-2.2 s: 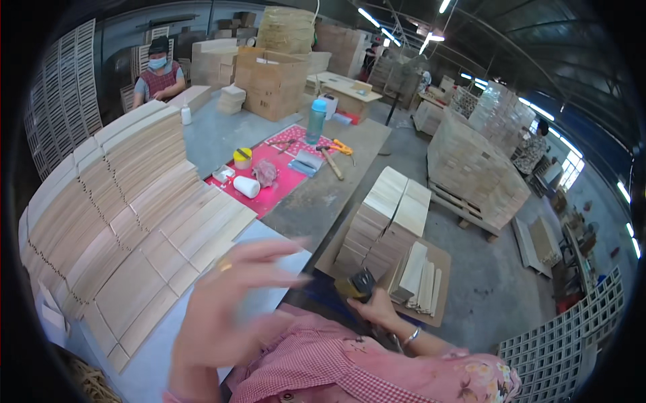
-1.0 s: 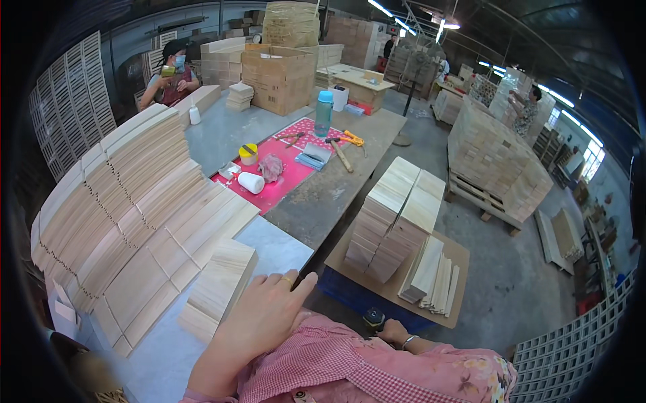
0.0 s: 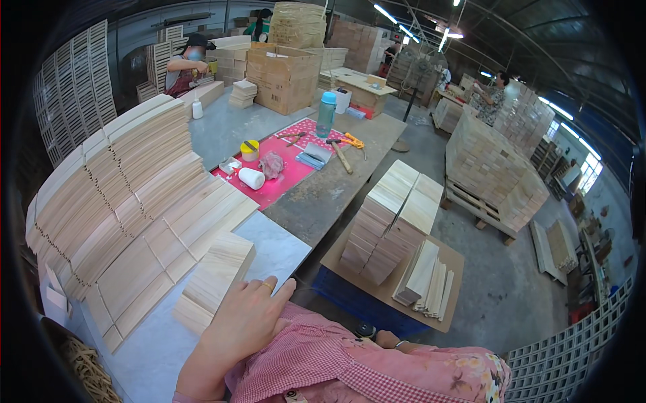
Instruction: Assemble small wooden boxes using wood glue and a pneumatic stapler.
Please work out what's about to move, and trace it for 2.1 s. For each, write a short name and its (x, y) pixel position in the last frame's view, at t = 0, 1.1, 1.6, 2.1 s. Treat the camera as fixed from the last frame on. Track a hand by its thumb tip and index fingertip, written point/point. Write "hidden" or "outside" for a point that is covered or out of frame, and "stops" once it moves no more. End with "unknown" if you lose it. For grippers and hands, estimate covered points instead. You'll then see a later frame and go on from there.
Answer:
left hand: (286, 319)/(287, 285) (286, 319)/(284, 286) (284, 320)/(283, 286) (225, 299)/(218, 247)

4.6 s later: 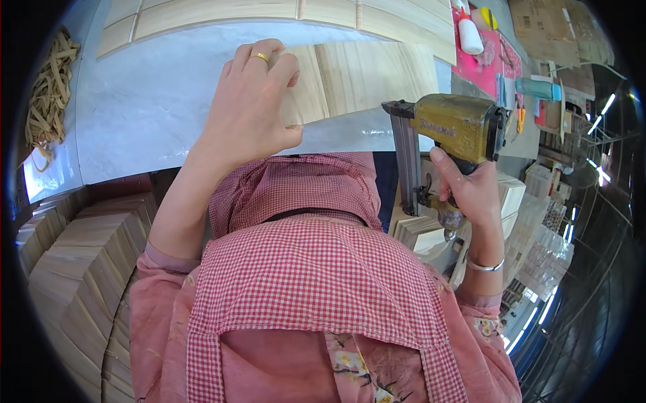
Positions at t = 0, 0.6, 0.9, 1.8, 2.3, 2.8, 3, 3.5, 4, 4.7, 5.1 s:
yellow pneumatic stapler: (449, 133) (414, 144) (384, 147) (372, 164) (442, 135) (415, 148) (415, 150) (415, 154) (436, 141) (430, 130) (442, 132)
wooden box with bottom panel: (348, 81) (339, 81) (334, 76) (275, 111) (248, 92) (261, 82) stops
left hand: (284, 116)/(286, 82) (281, 123)/(277, 78) (282, 122)/(281, 77) (248, 190)/(205, 134) (278, 155)/(273, 136) (168, 72)/(159, 69) (166, 71)/(158, 68) (162, 67)/(158, 66) (159, 66)/(155, 65) (157, 68)/(154, 67) (168, 68)/(154, 66)
right hand: (431, 155)/(438, 153) (400, 173)/(414, 151) (369, 181)/(381, 147) (364, 195)/(372, 154) (431, 164)/(442, 143) (411, 175)/(424, 155) (408, 182)/(422, 155) (408, 185)/(422, 153) (420, 171)/(435, 143) (419, 159)/(429, 131) (424, 159)/(436, 133)

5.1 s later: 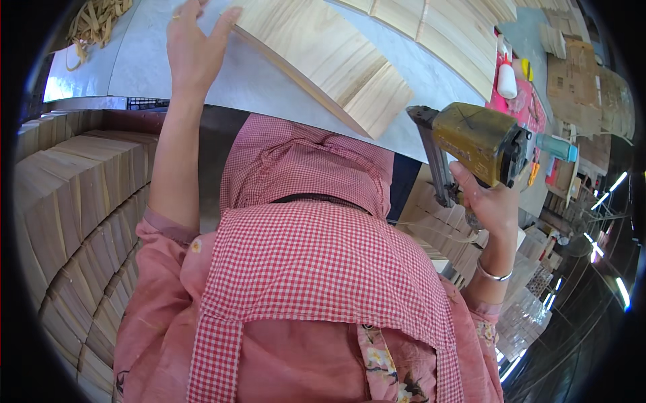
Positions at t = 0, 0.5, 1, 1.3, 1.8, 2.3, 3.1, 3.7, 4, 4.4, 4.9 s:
yellow pneumatic stapler: (472, 147) (490, 158) (487, 139) (487, 141) (483, 148) (474, 143) (422, 153) (412, 149) (413, 114) (402, 100) (534, 127)
wooden box with bottom panel: (323, 58) (343, 60) (347, 72) (345, 71) (375, 77) (383, 78) (379, 76) (378, 75) (378, 66) (374, 65) (364, 65)
left hand: (244, 12)/(228, 7) (355, 76)/(367, 40) (365, 92)/(370, 51) (365, 90)/(370, 48) (332, 97)/(340, 62) (339, 97)/(346, 68) (324, 112)/(316, 32) (324, 111)/(313, 31) (323, 112)/(310, 30) (323, 114)/(308, 31) (291, 73)/(267, 67)
right hand: (452, 167)/(466, 148) (472, 176)/(481, 169) (473, 156)/(479, 159) (471, 153)/(475, 164) (468, 159)/(472, 167) (457, 162)/(464, 162) (399, 181)/(418, 158) (387, 179)/(406, 159) (389, 149)/(412, 127) (385, 134)/(406, 110) (516, 140)/(520, 144)

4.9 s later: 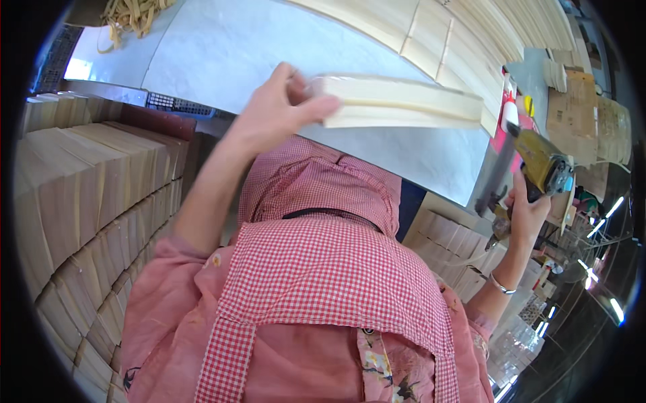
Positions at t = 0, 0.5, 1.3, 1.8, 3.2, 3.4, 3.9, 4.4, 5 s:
yellow pneumatic stapler: (533, 164) (496, 177) (499, 185) stops
wooden box with bottom panel: (396, 103) (352, 82) (342, 96) (340, 94) hidden hidden hidden hidden hidden
left hand: (335, 103)/(308, 92) (257, 57)/(259, 80) (248, 62)/(251, 75) (253, 63)/(256, 68) unknown
right hand: (516, 175)/(520, 179) (489, 190)/(499, 188) (416, 60)/(412, 85) (417, 61)/(418, 64) (267, 153)/(254, 127) (268, 152)/(256, 125) (272, 174)/(259, 150) (455, 105)/(468, 90) (471, 129)/(475, 121)

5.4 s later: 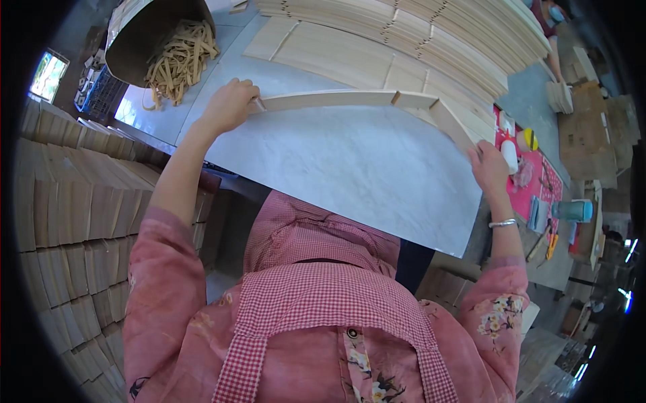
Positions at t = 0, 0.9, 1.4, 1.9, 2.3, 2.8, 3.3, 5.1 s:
grooved wooden strip that folds into a frame: (368, 98) (331, 147) (326, 146) (319, 146) (317, 141) (312, 145) (281, 148) (332, 144)
tan rubber band: hidden hidden hidden hidden hidden hidden (210, 56) (306, 144)
left hand: (248, 101)/(251, 100) (281, 118)/(282, 113) (285, 124)/(285, 113) (282, 169)/(277, 117) (277, 168)/(280, 118) (287, 178)/(285, 127) (287, 182)/(285, 126) (282, 166)/(282, 113)
right hand: (473, 154)/(479, 154) (334, 171)/(346, 162) (332, 165)/(348, 161) (323, 167)/(339, 162) (278, 162)/(296, 160) (245, 102)/(247, 91) (206, 63)/(213, 65) (293, 199)/(299, 195)

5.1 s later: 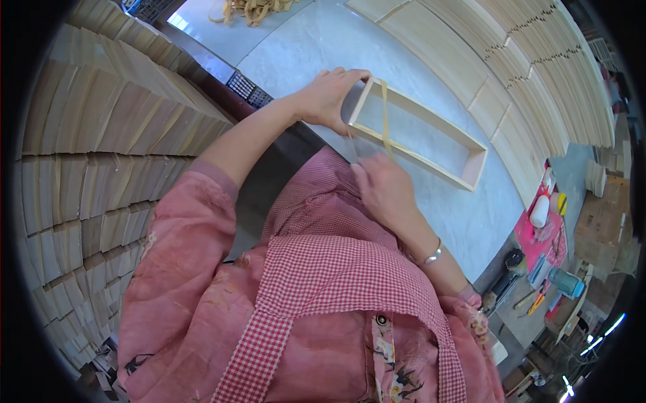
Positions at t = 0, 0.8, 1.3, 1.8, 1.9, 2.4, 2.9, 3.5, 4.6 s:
tan rubber band: (386, 121) (386, 144) (371, 133) (350, 122) (350, 122) (350, 121) (345, 110) (396, 151) hidden
left hand: (347, 132)/(368, 79) (338, 129)/(358, 77) (345, 107)/(350, 103) (347, 112)/(346, 117) (347, 114)/(346, 118) (344, 119)/(343, 123) (352, 87)/(347, 95) (338, 118)/(339, 105) (331, 120)/(342, 101)
right hand: (356, 172)/(361, 170) (468, 180)/(477, 160) (384, 117)/(399, 92) (358, 110)/(378, 81) (359, 110)/(379, 81) (358, 111)/(378, 82) (355, 110)/(376, 81) (474, 174)/(484, 167) (475, 198)/(479, 180)

